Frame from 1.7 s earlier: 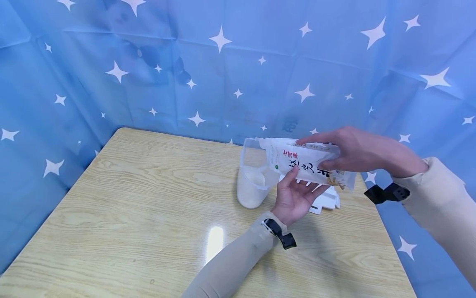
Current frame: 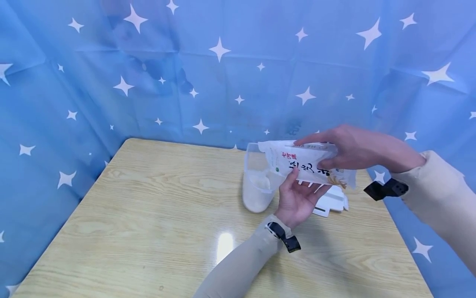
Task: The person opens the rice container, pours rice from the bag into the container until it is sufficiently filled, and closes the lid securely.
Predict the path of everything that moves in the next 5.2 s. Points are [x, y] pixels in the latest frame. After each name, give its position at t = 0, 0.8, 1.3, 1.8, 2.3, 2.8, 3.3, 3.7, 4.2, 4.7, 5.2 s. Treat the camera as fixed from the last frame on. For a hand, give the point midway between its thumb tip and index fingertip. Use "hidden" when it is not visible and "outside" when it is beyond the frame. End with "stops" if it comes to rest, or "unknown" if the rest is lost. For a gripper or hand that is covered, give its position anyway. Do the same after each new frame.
white printed rice bag: [307, 162] [307, 162] [307, 162] [307, 162] [305, 162] [305, 161] [305, 160] [304, 160] [302, 158] [302, 157] [299, 154]
right hand: [313, 157] [314, 157] [314, 156] [314, 156] [311, 155] [311, 154] [311, 153] [312, 153] [322, 139] [335, 146] [331, 142]

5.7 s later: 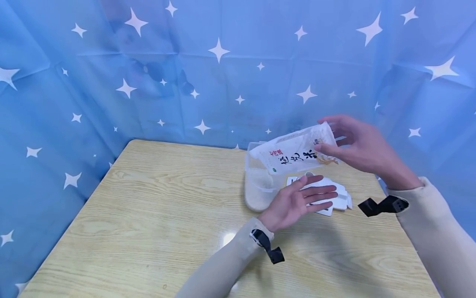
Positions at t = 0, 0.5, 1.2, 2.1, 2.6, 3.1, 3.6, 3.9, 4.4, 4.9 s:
white printed rice bag: [295, 151] [292, 151] [291, 145] [281, 142] [271, 138] [274, 141] [274, 140] [274, 138] [281, 131] [285, 150]
left hand: [323, 177] [319, 186] [278, 152] [274, 139] [264, 136] [267, 138] [266, 138] [265, 136] [270, 135] [273, 146]
right hand: [324, 136] [318, 131] [310, 126] [294, 120] [292, 129] [289, 134] [291, 135] [295, 133] [305, 134] [308, 136]

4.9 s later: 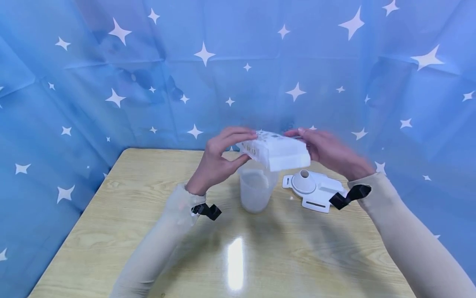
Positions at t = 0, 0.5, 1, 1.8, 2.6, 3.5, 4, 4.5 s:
white printed rice bag: [274, 150] [272, 165] [274, 162] [322, 154] [366, 183] [370, 206] stops
left hand: [260, 146] [266, 165] [264, 170] [248, 174] [254, 180] stops
right hand: [296, 134] [286, 150] [288, 151] [336, 148] [382, 177] [390, 198] [390, 199] [386, 191]

